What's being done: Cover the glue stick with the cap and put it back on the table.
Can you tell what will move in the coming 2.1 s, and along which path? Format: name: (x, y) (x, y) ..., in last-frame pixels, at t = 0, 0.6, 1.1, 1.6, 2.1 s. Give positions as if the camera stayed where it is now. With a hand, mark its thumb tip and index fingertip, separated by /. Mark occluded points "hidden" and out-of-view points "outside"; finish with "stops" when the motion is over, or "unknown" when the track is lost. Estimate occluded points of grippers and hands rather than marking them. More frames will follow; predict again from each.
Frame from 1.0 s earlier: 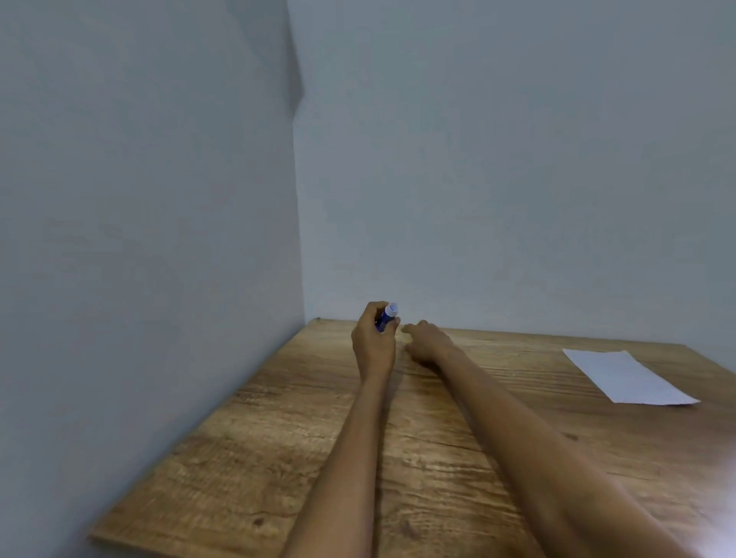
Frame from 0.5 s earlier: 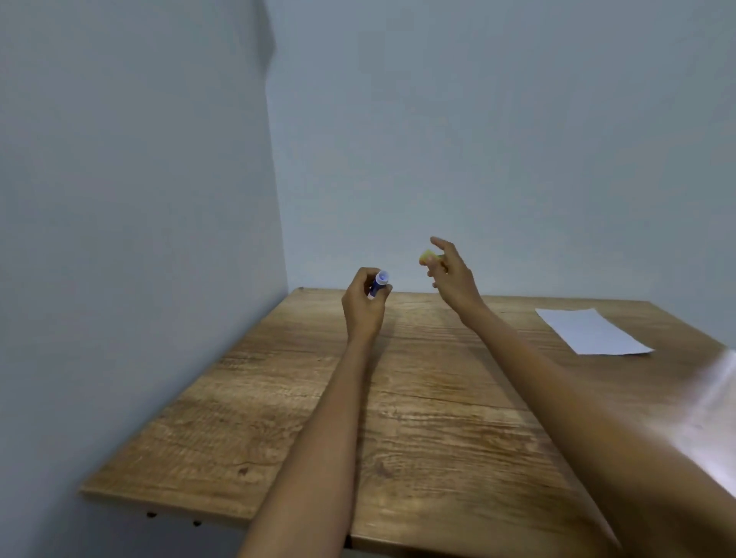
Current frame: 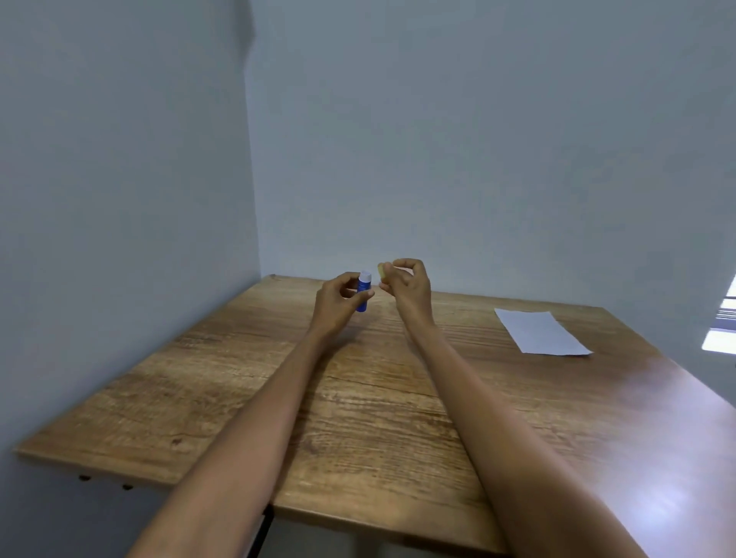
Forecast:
blue glue stick: (363, 292) (371, 297) (373, 294) (425, 282) (431, 306)
yellow glue stick cap: (383, 270) (380, 272) (374, 267) (430, 258) (433, 281)
left hand: (369, 290)/(368, 280) (381, 292)/(383, 284) (382, 281)/(383, 278) (430, 276)/(440, 263) (426, 294)/(432, 298)
right hand: (383, 263)/(392, 267) (378, 273)/(380, 269) (383, 281)/(382, 255) (426, 288)/(419, 282) (424, 312)/(427, 301)

